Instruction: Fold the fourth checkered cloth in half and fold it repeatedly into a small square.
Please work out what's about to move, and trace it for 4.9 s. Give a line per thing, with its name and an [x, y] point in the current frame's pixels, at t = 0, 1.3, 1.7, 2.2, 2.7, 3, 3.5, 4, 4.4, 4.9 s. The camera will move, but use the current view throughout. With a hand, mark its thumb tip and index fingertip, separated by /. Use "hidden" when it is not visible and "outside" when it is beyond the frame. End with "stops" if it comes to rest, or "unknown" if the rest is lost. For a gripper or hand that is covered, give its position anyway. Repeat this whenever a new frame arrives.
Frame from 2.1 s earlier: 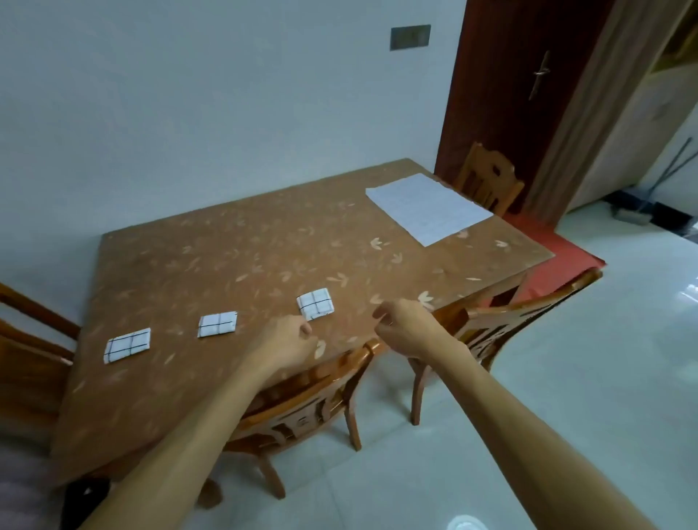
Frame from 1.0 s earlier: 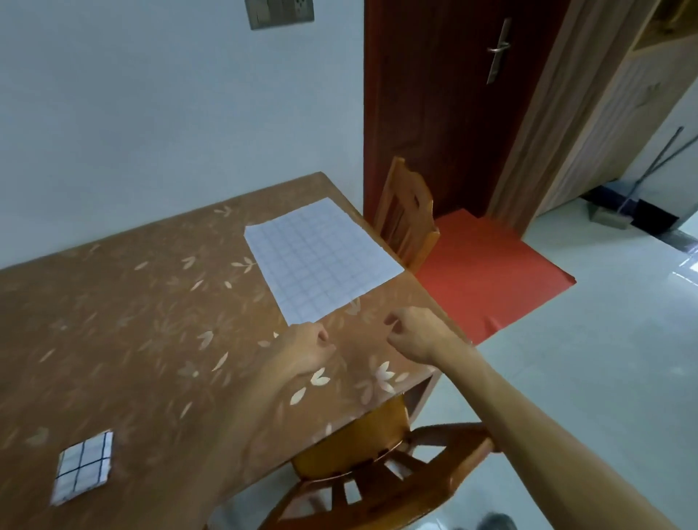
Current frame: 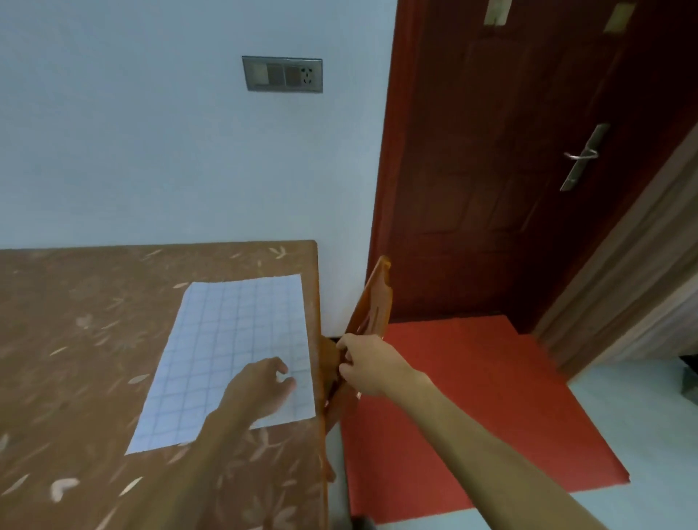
white checkered cloth: [232, 355] [235, 341] [229, 349] [219, 379] [218, 383] [214, 395] [211, 392] [210, 393] [220, 393] [196, 399]
left hand: [294, 375]/[288, 369] [244, 380]/[249, 389] [269, 382]/[239, 375] [221, 432]/[224, 428] [150, 457]/[156, 458] [137, 466]/[144, 477] [120, 467]/[94, 498] [217, 389]/[194, 392] [224, 397]/[204, 389] [177, 407]/[166, 400]
right hand: [346, 363]/[342, 355] [286, 370]/[254, 363] [268, 356]/[268, 359] [284, 343]/[276, 350] [245, 302]/[240, 304] [221, 318]/[214, 311] [212, 310]/[212, 303] [215, 370]/[196, 366] [208, 358]/[187, 349] [216, 359]/[222, 346]

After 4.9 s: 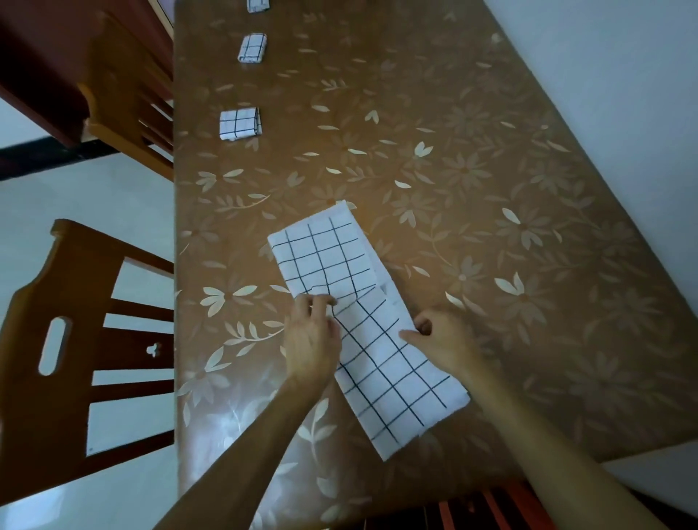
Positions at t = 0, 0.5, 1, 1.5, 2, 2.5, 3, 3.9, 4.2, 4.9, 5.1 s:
white checkered cloth: [360, 322] [347, 330] [341, 351] [340, 374] [337, 372] [343, 369] [334, 377] [314, 370] [304, 385] [300, 389] [290, 375]
left hand: [328, 321]/[332, 307] [367, 338]/[367, 351] [239, 360]/[251, 365] [241, 400]/[241, 409] [256, 424]/[253, 401] [342, 453]/[343, 409] [330, 513]/[328, 444] [311, 527]/[314, 474] [312, 473]/[319, 461] outside/[303, 468] [264, 455]/[270, 451]
right hand: [400, 335]/[418, 339] [375, 357]/[384, 358] [451, 307]/[451, 322] [447, 372]/[453, 377] [427, 387]/[441, 364] [431, 411]/[434, 415] [431, 423]/[430, 388] [357, 504]/[355, 456] [373, 478]/[362, 453] [385, 416]/[386, 426] [384, 485]/[388, 434]

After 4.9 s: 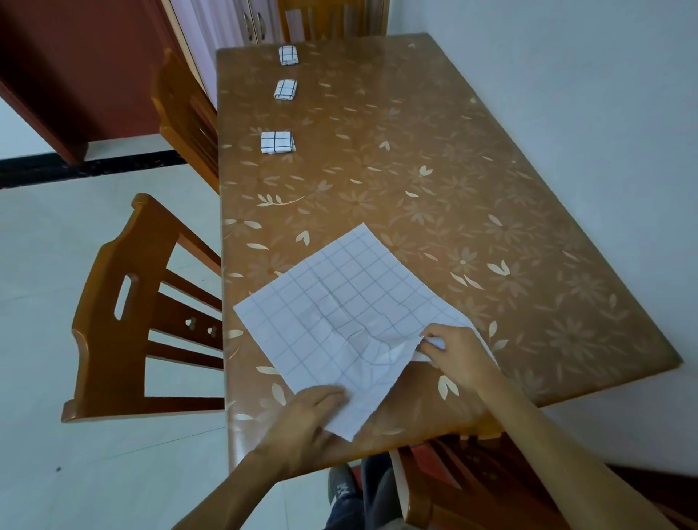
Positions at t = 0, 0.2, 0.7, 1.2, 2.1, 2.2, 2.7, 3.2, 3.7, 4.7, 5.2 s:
white checkered cloth: [351, 326] [344, 314] [344, 328] [351, 341] [354, 190] [360, 205] [372, 314] [365, 339] [338, 334] [333, 346] [341, 339]
left hand: [352, 437]/[351, 395] [321, 379]/[326, 376] [291, 373]/[293, 369] [295, 373]/[294, 368] [238, 145]/[234, 133] [247, 195]/[241, 179] [293, 388]/[303, 377] [304, 411]/[317, 412] [289, 405]/[301, 393] [294, 394]/[290, 393] [381, 358]/[414, 343]
right hand: [421, 343]/[422, 348] [424, 392]/[422, 359] [475, 326]/[464, 312] [434, 324]/[429, 313] [496, 180]/[510, 161] [498, 211]/[508, 193] [479, 377]/[464, 367] [414, 362]/[410, 337] [314, 403]/[308, 375] [367, 396]/[367, 406] [391, 390]/[397, 363]

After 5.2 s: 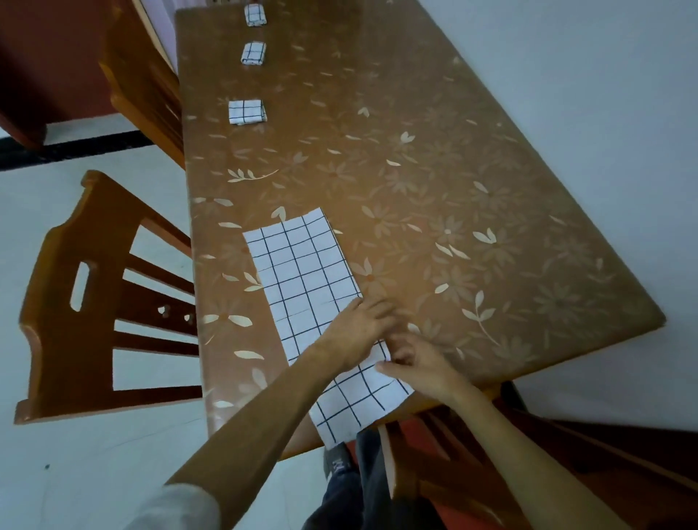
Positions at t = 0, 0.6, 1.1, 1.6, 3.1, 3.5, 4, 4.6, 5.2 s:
white checkered cloth: [322, 317] [363, 320] [410, 331] [407, 312] [400, 339] [393, 330] stops
left hand: [365, 334]/[399, 317] [402, 308]/[397, 298] [366, 314]/[373, 276] [329, 292]/[346, 266] [283, 332]/[291, 320] [252, 358]/[279, 331] [264, 342]/[272, 346] [397, 345]/[405, 318] [324, 332]/[315, 301]
right hand: [376, 366]/[382, 339] [462, 339]/[460, 322] [495, 281]/[494, 281] [501, 267]/[499, 269] [496, 319]/[498, 311] [514, 319]/[497, 319] [508, 328]/[493, 329] [433, 329]/[421, 307] [476, 329]/[475, 305]

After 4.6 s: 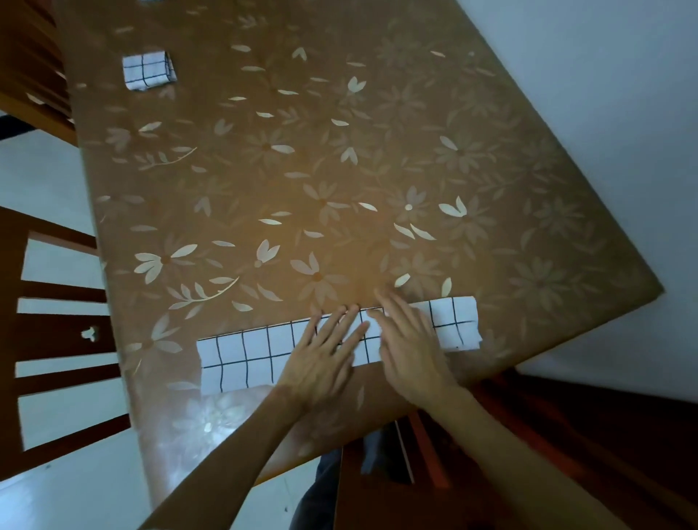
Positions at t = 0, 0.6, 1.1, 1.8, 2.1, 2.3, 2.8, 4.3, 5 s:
white checkered cloth: [342, 341] [344, 341] [310, 339] [287, 354] [269, 355] [274, 374] [271, 385] [262, 390] [254, 379]
left hand: [351, 355]/[360, 321] [264, 351]/[254, 312] [273, 332]/[266, 294] [322, 440]/[320, 385] [314, 461]/[330, 428] [337, 467]/[339, 449] [323, 463]/[339, 482] [299, 462]/[306, 465] [302, 465]/[291, 440]
right hand: [387, 338]/[374, 311] [440, 329]/[441, 297] [413, 321]/[415, 329] [366, 401]/[358, 376] [373, 410]/[343, 421] [373, 443]/[361, 429] [353, 440]/[350, 449] [331, 429]/[325, 397] [325, 430]/[312, 430]

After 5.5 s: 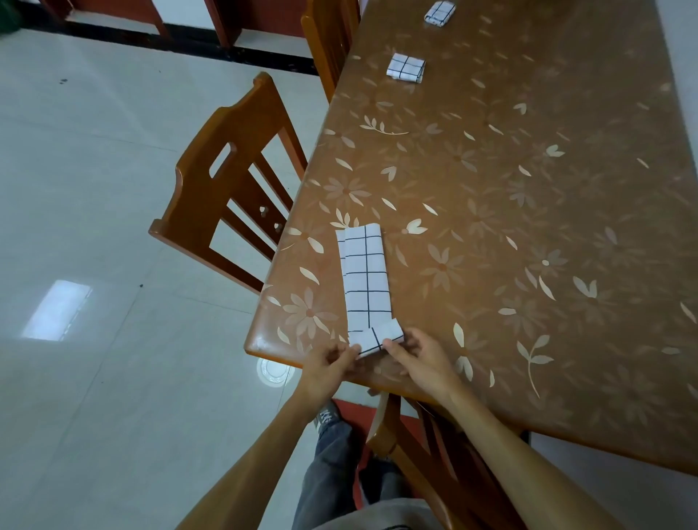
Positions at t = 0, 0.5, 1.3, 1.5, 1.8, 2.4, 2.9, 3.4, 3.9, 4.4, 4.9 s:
white checkered cloth: [366, 290] [361, 293] [359, 286] [359, 287] [362, 287] [368, 266] [370, 267] [376, 251] [378, 251] [377, 251] [354, 248]
left hand: [356, 343]/[357, 359] [352, 343]/[344, 341] [336, 315]/[331, 324] [338, 313]/[327, 324] [342, 310]/[331, 316] [355, 282]/[355, 265] [366, 299]/[361, 278] [371, 243]/[364, 226] [362, 249]/[363, 232] [359, 258]/[359, 248] [317, 251]/[335, 244]
right hand: [385, 337]/[387, 335] [382, 339]/[393, 325] [373, 317]/[381, 311] [372, 319]/[381, 307] [361, 348]/[362, 320] [373, 285]/[379, 271] [371, 304]/[377, 280] [388, 251]/[400, 236] [369, 272]/[380, 250] [382, 269]/[397, 253] [337, 268]/[351, 266]

